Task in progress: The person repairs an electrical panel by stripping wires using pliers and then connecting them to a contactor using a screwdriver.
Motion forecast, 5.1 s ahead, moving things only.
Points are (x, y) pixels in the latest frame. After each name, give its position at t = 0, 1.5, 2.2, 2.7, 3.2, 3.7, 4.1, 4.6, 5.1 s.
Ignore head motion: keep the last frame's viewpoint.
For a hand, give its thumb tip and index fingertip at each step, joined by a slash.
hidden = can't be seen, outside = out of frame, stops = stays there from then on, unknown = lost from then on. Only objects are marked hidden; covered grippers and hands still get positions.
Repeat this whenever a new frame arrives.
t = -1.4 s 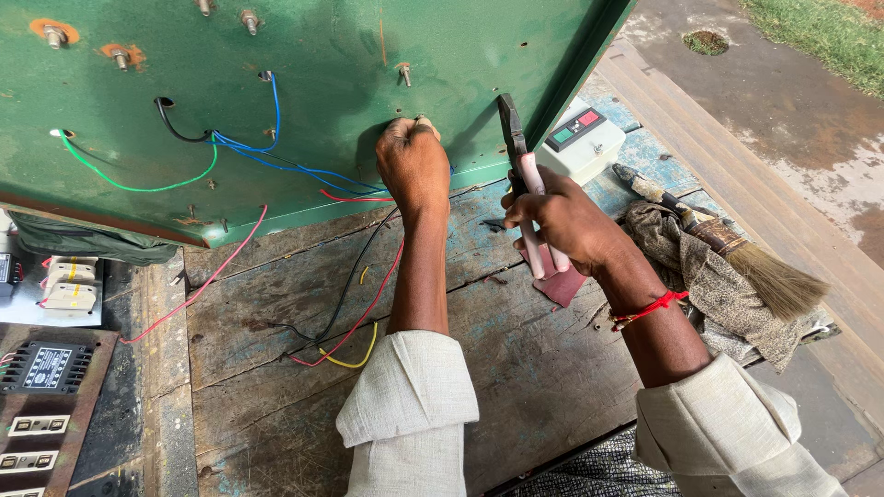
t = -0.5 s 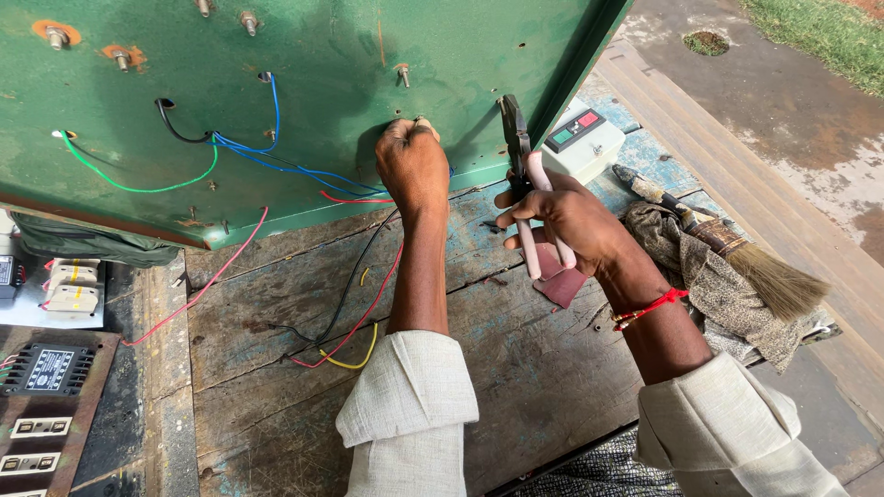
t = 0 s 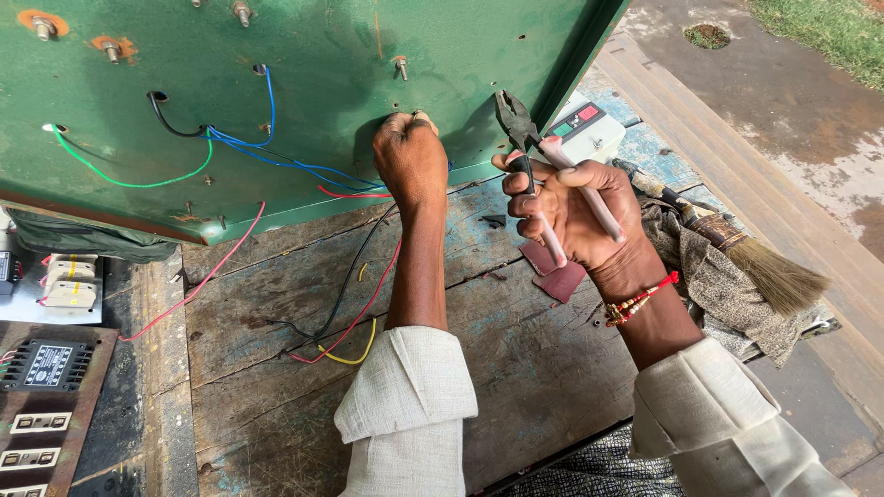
pink-handled pliers: (544, 168) (530, 175) (544, 173) (527, 171) (545, 173) (526, 168) (528, 172) (525, 174) (528, 167)
right hand: (568, 177)/(501, 160) (514, 214)/(520, 189) (556, 186)/(496, 162) (517, 211)/(529, 161) (544, 190)/(508, 165) (525, 197)/(545, 160) (528, 209)/(536, 185) (514, 198)/(504, 167) (523, 198)/(554, 152)

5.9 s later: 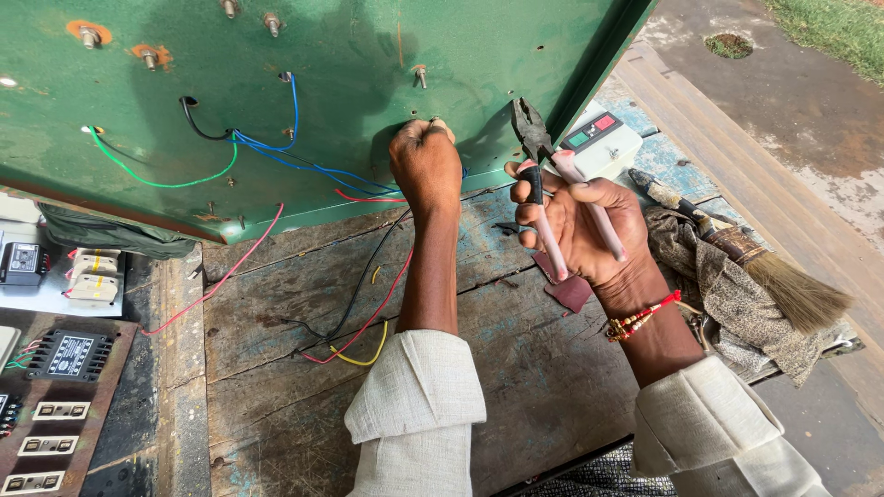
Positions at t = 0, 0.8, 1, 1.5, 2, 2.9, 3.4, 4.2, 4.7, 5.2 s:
pink-handled pliers: (552, 177) (507, 190) (497, 188) (487, 184) (485, 187) (504, 200) (482, 239) (485, 256) stops
left hand: (437, 123)/(452, 141) (432, 119)/(449, 135) (434, 124)/(446, 137) (428, 124)/(443, 144) (430, 125)/(439, 146) (430, 128)/(437, 127) (424, 118)/(435, 122) (414, 113)/(428, 129) (425, 118)/(436, 130) (422, 120)/(426, 133)
right hand: (583, 186)/(512, 166) (497, 227)/(486, 198) (489, 227)/(475, 196) (486, 223)/(472, 198) (485, 228)/(466, 198) (498, 233)/(492, 223) (479, 258)/(488, 241) (431, 125)/(421, 141) (429, 131)/(418, 137) (432, 137)/(426, 135)

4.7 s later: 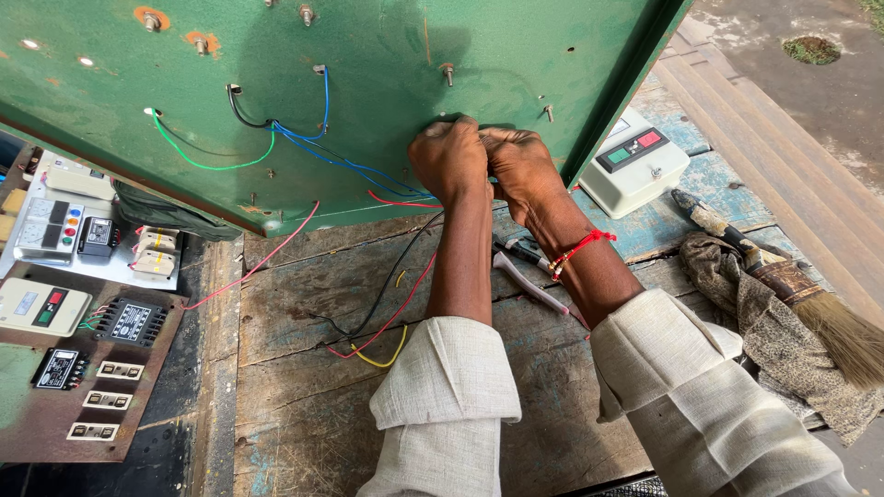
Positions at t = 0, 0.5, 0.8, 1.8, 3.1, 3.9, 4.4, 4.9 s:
right hand: (471, 140)/(460, 145) (474, 146)/(469, 144) (471, 141)/(466, 144) (475, 124)/(475, 129) stops

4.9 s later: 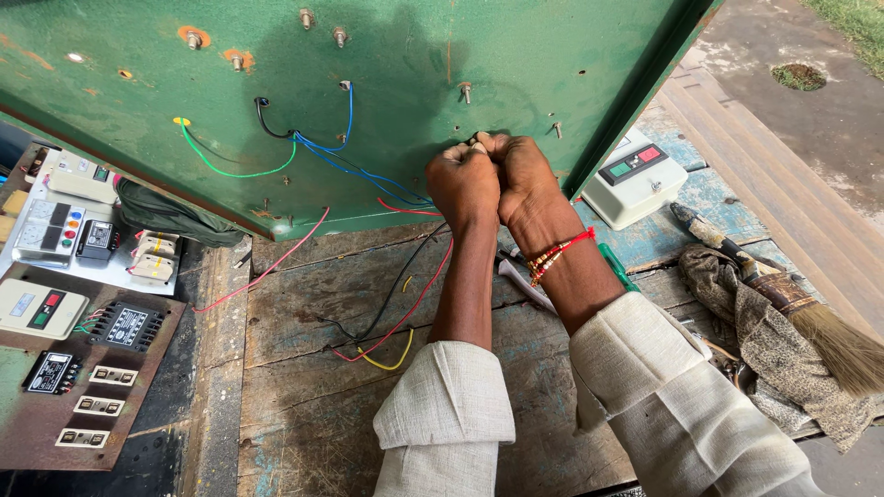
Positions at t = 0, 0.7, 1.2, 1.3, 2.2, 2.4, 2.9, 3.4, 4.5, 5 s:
pink-handled pliers: (517, 276) (517, 276) (517, 276) (517, 276) (525, 244) (516, 236) (498, 213) (488, 224) (477, 223) (483, 234)
left hand: (477, 149)/(489, 156) (481, 147)/(489, 158) (470, 91)/(480, 110) (469, 87)/(477, 106) (472, 79)/(476, 102) (471, 79)/(475, 102) (473, 84)/(480, 101) (477, 85)/(481, 110) stops
right hand: (484, 133)/(483, 138) (486, 134)/(484, 139) (487, 146)/(476, 141) (496, 139)/(479, 143) (501, 261)/(485, 255) (499, 261)/(488, 242) (487, 236)/(486, 245) (506, 225)/(460, 212) (481, 229)/(466, 224) (525, 218)/(468, 202)

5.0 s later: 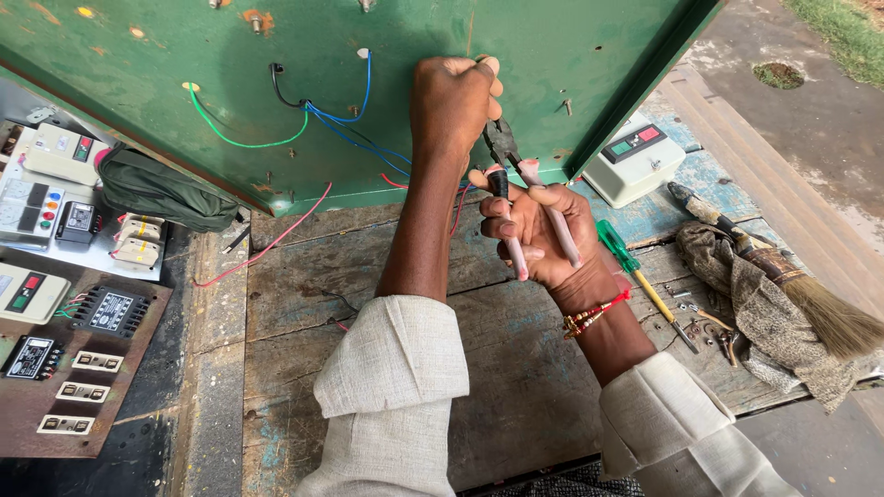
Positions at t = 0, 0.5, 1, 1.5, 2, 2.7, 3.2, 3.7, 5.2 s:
pink-handled pliers: (519, 186) (502, 186) (521, 187) (505, 187) (504, 188) (500, 188) (509, 188) (502, 188) (580, 177)
right hand: (539, 188)/(484, 173) (488, 214)/(505, 208) (549, 188)/(485, 180) (494, 214)/(493, 206) (487, 214)/(493, 208) (484, 211)/(480, 208) (515, 196)/(477, 189) (489, 212)/(488, 208) (567, 204)/(584, 198)

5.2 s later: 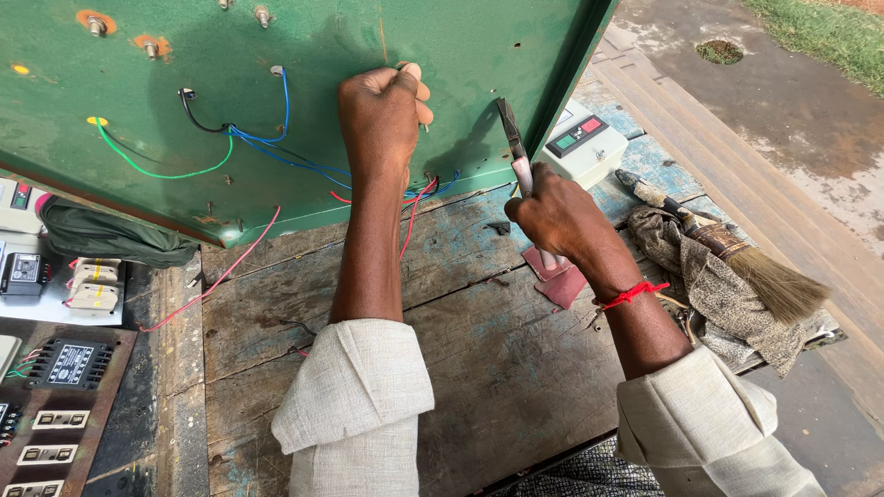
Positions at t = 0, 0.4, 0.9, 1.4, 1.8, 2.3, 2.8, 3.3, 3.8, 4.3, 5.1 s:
pink-handled pliers: (524, 177) (526, 168) (539, 172) (533, 175) (534, 175) (525, 179) (529, 178) (522, 178) (523, 175) (526, 183) (571, 243)
right hand: (515, 205)/(532, 196) (523, 198)/(550, 187) (520, 194)/(521, 192) (517, 196)/(517, 192) (549, 186)/(501, 174) (518, 198)/(507, 177) (512, 200)/(512, 184) (518, 194)/(498, 173) (513, 204)/(550, 173) (516, 202)/(504, 180) (579, 268)/(572, 233)

